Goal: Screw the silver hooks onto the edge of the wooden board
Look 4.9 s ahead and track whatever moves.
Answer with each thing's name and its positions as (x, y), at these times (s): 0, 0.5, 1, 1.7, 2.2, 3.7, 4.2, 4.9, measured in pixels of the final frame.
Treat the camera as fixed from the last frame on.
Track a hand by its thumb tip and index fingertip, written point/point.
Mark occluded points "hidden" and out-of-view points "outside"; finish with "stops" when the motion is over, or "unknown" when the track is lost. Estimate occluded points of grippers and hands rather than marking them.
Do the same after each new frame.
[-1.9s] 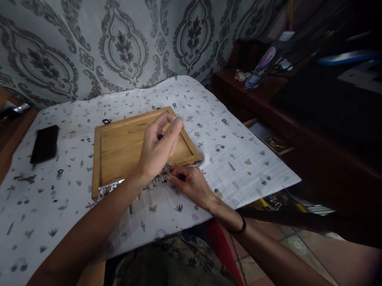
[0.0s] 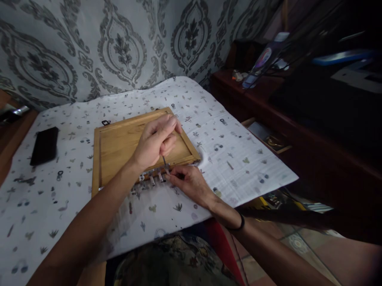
yellow and black screwdriver: (163, 154) (161, 144) (167, 156) (166, 152) (170, 149) (165, 145) stops
left hand: (185, 116)/(177, 133) (176, 115)/(172, 132) (186, 118)/(179, 135) (180, 155)/(178, 149) (177, 152)/(172, 157) (171, 148)/(169, 152) (174, 151)/(168, 156) (165, 155)/(165, 160)
right hand: (164, 175)/(172, 184) (165, 175)/(172, 184) (165, 175)/(173, 185) (165, 174)/(172, 184) (165, 174)/(172, 184) (165, 176)/(172, 184) (167, 177)/(170, 182) (151, 140)/(159, 147)

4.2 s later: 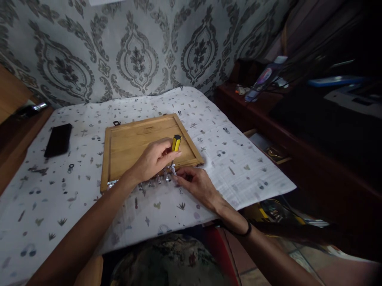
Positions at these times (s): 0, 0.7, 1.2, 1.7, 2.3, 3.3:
yellow and black screwdriver: (175, 147) (176, 145) (175, 144) (174, 144) (183, 147) (179, 149)
left hand: (183, 151)/(177, 156) (174, 155)/(173, 160) (169, 166)/(170, 171) (166, 166)/(166, 171) (167, 166)/(168, 171) (154, 159)/(160, 162)
right hand: (173, 176)/(175, 181) (166, 138)/(170, 146) (166, 138)/(172, 145) (168, 136)/(173, 142) (185, 139)/(183, 146) (177, 142)/(177, 147)

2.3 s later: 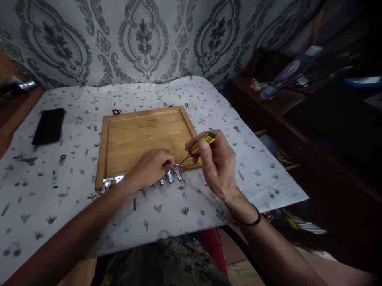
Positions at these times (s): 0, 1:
left hand: (170, 164)/(171, 170) (157, 157)/(163, 160)
right hand: (200, 140)/(194, 146) (189, 141)/(187, 147)

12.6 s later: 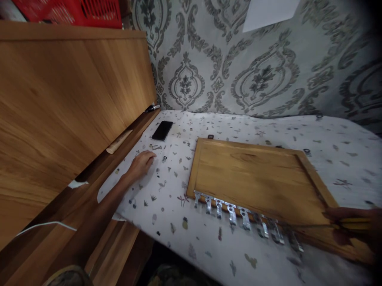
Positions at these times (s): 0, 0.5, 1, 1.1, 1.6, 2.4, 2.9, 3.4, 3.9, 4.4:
yellow and black screwdriver: hidden hidden hidden (372, 232) (381, 235) outside outside outside outside outside
left hand: (152, 158)/(156, 157) (157, 168)/(159, 172) (171, 185)/(175, 190) (180, 191)/(182, 198) (219, 212)/(217, 210) (300, 227)/(304, 236) (291, 229)/(301, 240) (289, 229)/(300, 242) (301, 232)/(306, 241) (312, 238)/(317, 244)

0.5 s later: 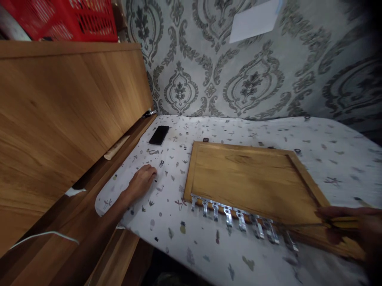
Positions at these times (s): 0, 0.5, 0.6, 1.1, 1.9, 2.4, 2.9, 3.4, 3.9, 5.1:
yellow and black screwdriver: hidden hidden (353, 226) (360, 228) (369, 232) (364, 229) (370, 231) outside outside outside
left hand: (154, 173)/(156, 177) (168, 189)/(172, 194) (177, 195)/(178, 202) (213, 214)/(212, 212) (292, 226)/(296, 234) (285, 228)/(294, 239) (283, 229)/(294, 241) (293, 231)/(299, 239) (304, 236)/(309, 242) (300, 265)/(305, 250)

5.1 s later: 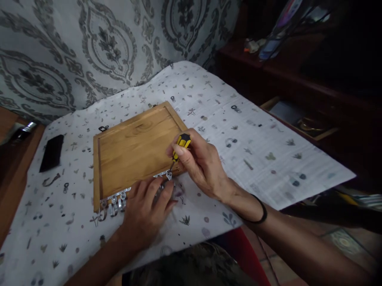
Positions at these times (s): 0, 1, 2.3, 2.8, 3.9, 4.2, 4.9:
yellow and black screwdriver: (178, 151) (175, 152) (170, 158) (168, 157) (156, 157) (157, 155) (159, 152)
left hand: (173, 196)/(173, 183) (171, 189)/(173, 182) (169, 189)/(172, 183) stops
right hand: (172, 146)/(175, 154) (172, 147)/(172, 153) (166, 153)/(165, 157) (164, 152)/(165, 156) (148, 150)/(153, 145) (138, 156)/(158, 144) (154, 141)/(153, 139)

